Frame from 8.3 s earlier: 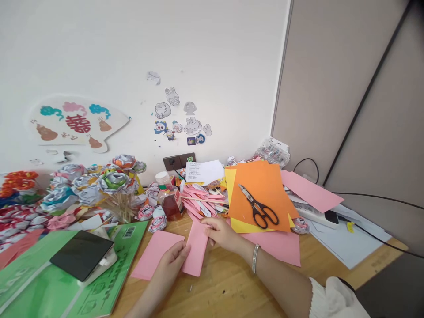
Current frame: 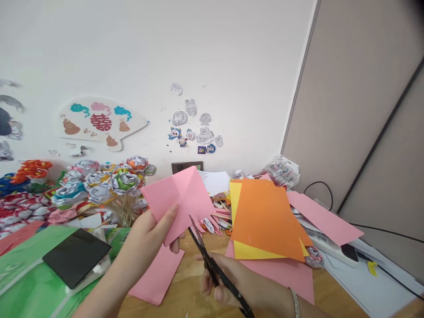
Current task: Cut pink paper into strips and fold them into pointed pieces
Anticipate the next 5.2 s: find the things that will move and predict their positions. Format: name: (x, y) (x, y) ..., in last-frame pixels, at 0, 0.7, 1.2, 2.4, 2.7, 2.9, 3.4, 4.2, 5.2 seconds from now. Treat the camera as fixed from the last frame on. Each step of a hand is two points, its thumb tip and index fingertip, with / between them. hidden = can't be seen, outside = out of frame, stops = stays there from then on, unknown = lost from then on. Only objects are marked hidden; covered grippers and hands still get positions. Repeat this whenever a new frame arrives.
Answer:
folded pink paper stack: (179, 202) (196, 212) (196, 213) (199, 216) (198, 217) (198, 216) (198, 215) stops
black-handled scissors: (211, 262) (215, 252) (218, 254) (219, 256) (221, 257) (218, 261) (219, 258) stops
left hand: (181, 207)/(177, 244) (200, 217)/(196, 252) (199, 219)/(192, 255) (203, 222)/(198, 260) (204, 222)/(197, 258) (203, 222)/(198, 256) (202, 220)/(195, 258) (201, 221)/(191, 254) (200, 220)/(191, 254)
right hand: (212, 300)/(199, 272) (224, 290)/(203, 269) (230, 296)/(201, 264) (234, 300)/(200, 266) (234, 299)/(200, 262) (235, 305)/(199, 269) (233, 303)/(200, 268) (229, 298)/(203, 263) (213, 295)/(205, 268)

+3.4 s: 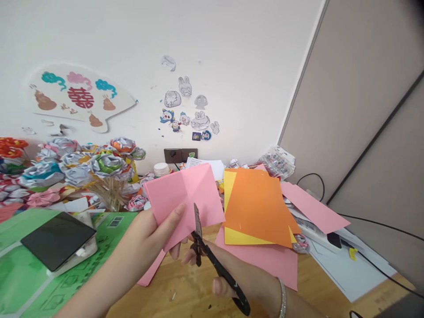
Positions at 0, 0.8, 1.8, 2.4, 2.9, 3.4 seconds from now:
left hand: (188, 208)/(179, 246) (187, 208)/(175, 242) (187, 207)/(176, 242) (186, 208)/(175, 241) (185, 207)/(175, 242) (187, 205)/(181, 237)
right hand: (216, 292)/(186, 255) (212, 287)/(189, 250) (198, 281)/(192, 254) (201, 277)/(194, 263) (202, 278)/(196, 266) (202, 273)/(199, 267)

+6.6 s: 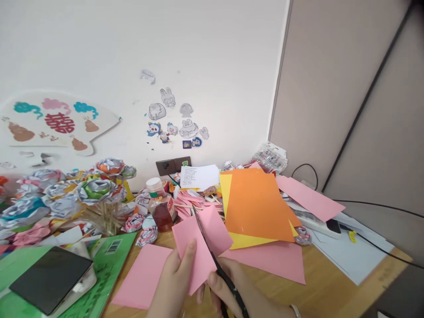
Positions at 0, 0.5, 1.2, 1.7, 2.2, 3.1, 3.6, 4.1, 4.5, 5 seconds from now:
folded pink paper stack: (196, 249) (197, 248) (194, 247) (196, 250) (196, 251) (196, 251) (166, 242) (172, 247) (173, 250) (182, 254)
black-handled scissors: (219, 269) (218, 265) (216, 256) (218, 263) (216, 258) (215, 254) (250, 207) (257, 219) stops
narrow pink paper strips: (216, 230) (213, 231) (210, 228) (210, 234) (210, 232) (211, 233) (209, 242) (206, 242) (201, 236) (190, 243)
left hand: (200, 237)/(204, 271) (200, 237)/(205, 264) (198, 237)/(203, 271) (199, 240)/(205, 267) (200, 242)/(205, 271) (203, 243)/(207, 272) (178, 236)/(181, 237) (181, 241)/(183, 239) (185, 243)/(184, 240) (192, 247)/(197, 241)
right hand: (212, 272)/(200, 293) (205, 267)/(201, 280) (202, 262)/(207, 274) (203, 264)/(208, 278) (200, 262)/(207, 274) (199, 259)/(209, 270) (257, 225)/(254, 216) (211, 246)/(220, 231) (213, 240)/(205, 238) (195, 247)/(189, 239)

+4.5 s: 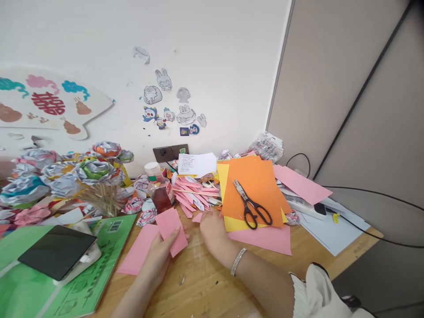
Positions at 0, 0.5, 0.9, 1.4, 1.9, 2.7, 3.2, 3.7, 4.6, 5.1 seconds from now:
folded pink paper stack: (172, 231) (180, 233) (185, 236) (200, 220) (197, 224) (205, 226) (213, 215) (168, 224) (157, 237) (146, 249)
rectangular pink paper stack: (139, 250) (139, 250) (139, 250) (139, 250) (154, 251) (197, 199) (228, 176) (230, 176) (191, 213) (186, 218)
narrow pink paper strips: (198, 217) (188, 221) hidden hidden hidden hidden hidden hidden hidden hidden
left hand: (183, 224)/(182, 222) (190, 226)/(194, 222) (196, 242)/(197, 243) (169, 232)/(176, 225) (152, 244)/(148, 227) (166, 214)/(171, 210) (210, 226)/(204, 216) (158, 232)/(163, 226) (151, 243)/(151, 229) (176, 220)/(178, 213)
right hand: (209, 222)/(202, 221) (192, 227)/(187, 220) (191, 227)/(183, 225) (210, 210)/(209, 211) (203, 223)/(196, 216) (208, 204)/(205, 198) (232, 185)/(230, 178) (233, 184)/(230, 178) (200, 214)/(196, 207) (198, 221)/(193, 215)

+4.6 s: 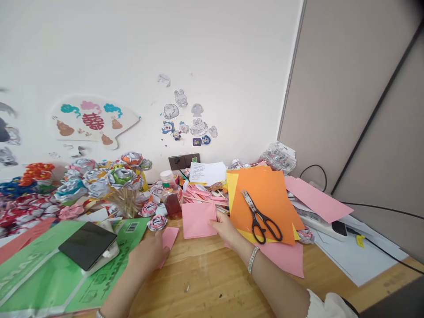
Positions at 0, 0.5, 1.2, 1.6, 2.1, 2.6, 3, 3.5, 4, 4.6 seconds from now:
folded pink paper stack: (168, 239) (158, 249) stops
rectangular pink paper stack: (199, 220) (195, 224) (197, 229) (196, 235) (197, 234) (194, 239) (196, 248) (199, 246) stops
left hand: (163, 245)/(164, 232) (186, 226)/(188, 218) (188, 234)/(192, 223) unknown
right hand: (208, 222)/(204, 214) (206, 228)/(201, 222) (208, 232)/(200, 227) (207, 236)/(199, 230) (208, 232)/(203, 229) (207, 232)/(202, 232) (209, 229)/(202, 228) (208, 220)/(197, 221) (205, 229)/(196, 220) (207, 231)/(197, 216)

